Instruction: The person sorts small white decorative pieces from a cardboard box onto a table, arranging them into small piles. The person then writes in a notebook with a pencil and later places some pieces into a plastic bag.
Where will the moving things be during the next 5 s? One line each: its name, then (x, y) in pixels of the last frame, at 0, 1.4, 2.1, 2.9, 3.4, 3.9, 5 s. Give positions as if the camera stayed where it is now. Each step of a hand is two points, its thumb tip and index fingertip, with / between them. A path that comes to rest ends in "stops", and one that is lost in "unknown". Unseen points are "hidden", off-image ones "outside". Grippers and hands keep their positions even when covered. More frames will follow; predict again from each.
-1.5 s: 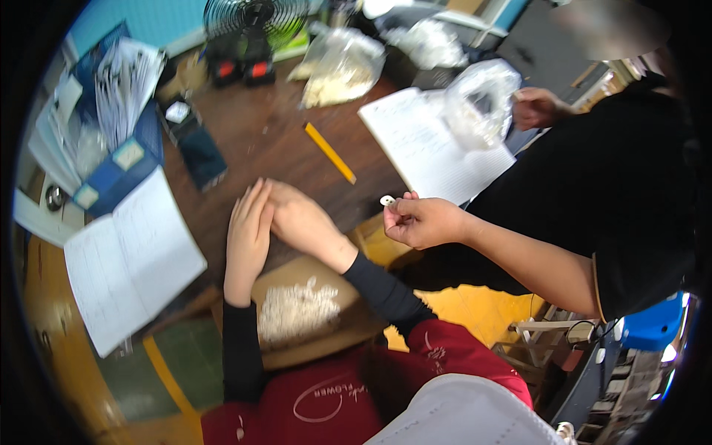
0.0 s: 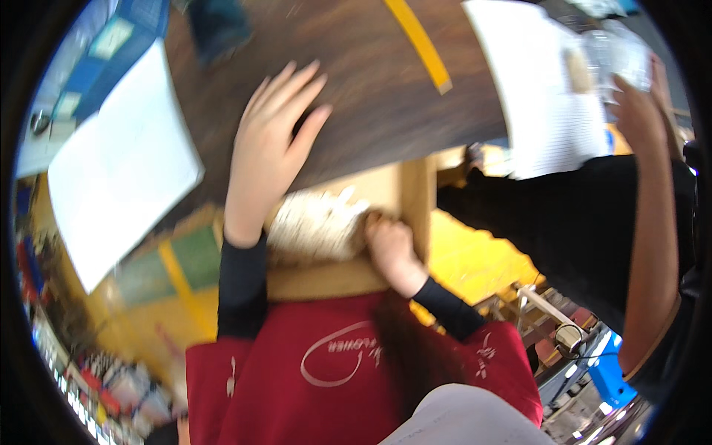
cardboard box of white pieces: (347, 228) (347, 228) (347, 228) (347, 228) (347, 228) (343, 238) (368, 370)
open notebook with red cover: (122, 172) (110, 193) (136, 138) (138, 151) stops
small clear plastic bag of white pieces: hidden hidden (69, 171) (274, 105) (317, 127) (276, 121) (276, 121)
left hand: (323, 110)/(318, 81) (135, 242)/(110, 229) (68, 195)/(52, 194) (240, 150)/(236, 102) (310, 128)/(303, 95) (212, 168)/(209, 137) (261, 368)/(244, 321)
right hand: (380, 229)/(380, 225) (168, 248)/(123, 211) (142, 208)/(127, 179) (303, 130)/(319, 55) (414, 167)/(418, 136) (436, 227)/(432, 205) (570, 367)/(575, 321)

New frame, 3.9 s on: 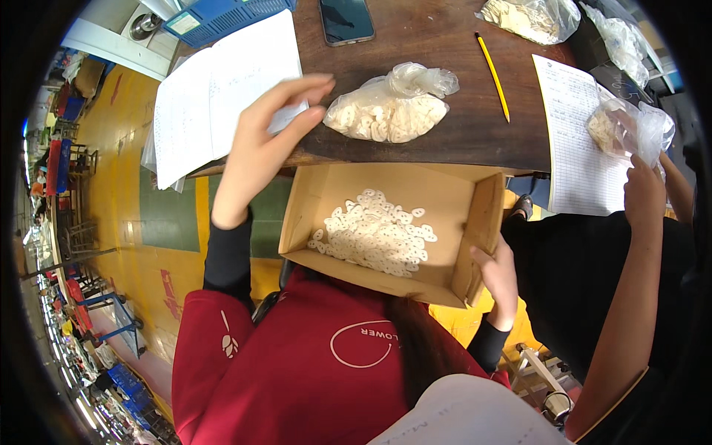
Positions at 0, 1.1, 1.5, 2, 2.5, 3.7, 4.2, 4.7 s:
cardboard box of white pieces: (392, 234) (406, 319) (206, 120) (182, 93) (122, 116) (162, 107) (175, 167) hidden
small clear plastic bag of white pieces: (389, 109) (389, 109) (389, 109) (389, 109) (377, 228) (368, 234) (373, 226) (373, 223)
left hand: (320, 117)/(323, 95) (286, 309)/(291, 257) (93, 237)/(95, 202) (106, 169)/(111, 161) (359, 252)/(360, 200) (160, 176)/(149, 170) (137, 235)/(134, 244) unknown
right hand: (475, 248)/(476, 229) (574, 391)/(585, 350) (531, 182)/(542, 91) (434, 93)/(440, 51) (386, 285)/(382, 221) (392, 243)/(381, 230) (389, 239)/(378, 228) (385, 243)/(379, 230)

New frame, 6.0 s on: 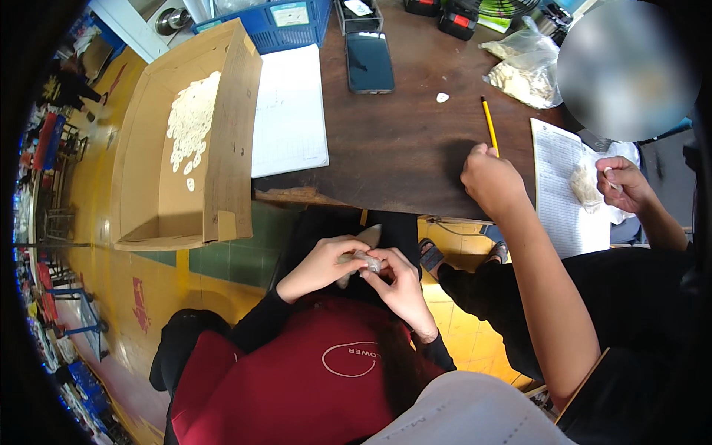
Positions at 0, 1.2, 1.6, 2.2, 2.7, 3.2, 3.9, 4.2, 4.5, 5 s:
small clear plastic bag of white pieces: (365, 256) (362, 254) (401, 284) (368, 277) (374, 259) (387, 251) (386, 254) (392, 259) (388, 266) (392, 255)
left hand: (363, 263)/(367, 249) (357, 258)/(353, 253) (372, 281)/(368, 275) (319, 276)/(318, 262) (322, 261)/(374, 222) (329, 267)/(358, 216) (356, 256)/(356, 236) (367, 237)/(366, 231) (355, 231)/(364, 220) (371, 237)/(373, 229)
right hand: (368, 269)/(368, 254) (371, 266)/(367, 254) (403, 281)/(409, 256) (410, 301)/(410, 286) (414, 283)/(420, 270) (441, 257)/(432, 233) (410, 295)/(417, 267) (432, 268)/(421, 264) (448, 264)/(430, 243) (417, 271)/(424, 246)

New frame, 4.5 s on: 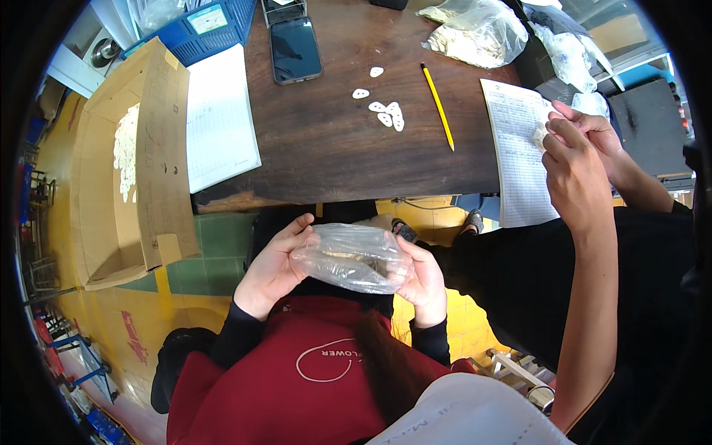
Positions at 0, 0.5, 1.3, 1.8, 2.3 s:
small clear plastic bag of white pieces: (350, 258) (355, 244) (365, 238) (362, 239) (350, 233)
left hand: (304, 229)/(312, 215) (324, 232)/(326, 223) (334, 262)/(351, 209) (321, 251)/(349, 213) (317, 231)/(341, 211)
right hand: (409, 247)/(387, 228) (379, 260)/(382, 232) (384, 272)/(401, 214) (388, 239)/(392, 212) (382, 179)/(382, 174)

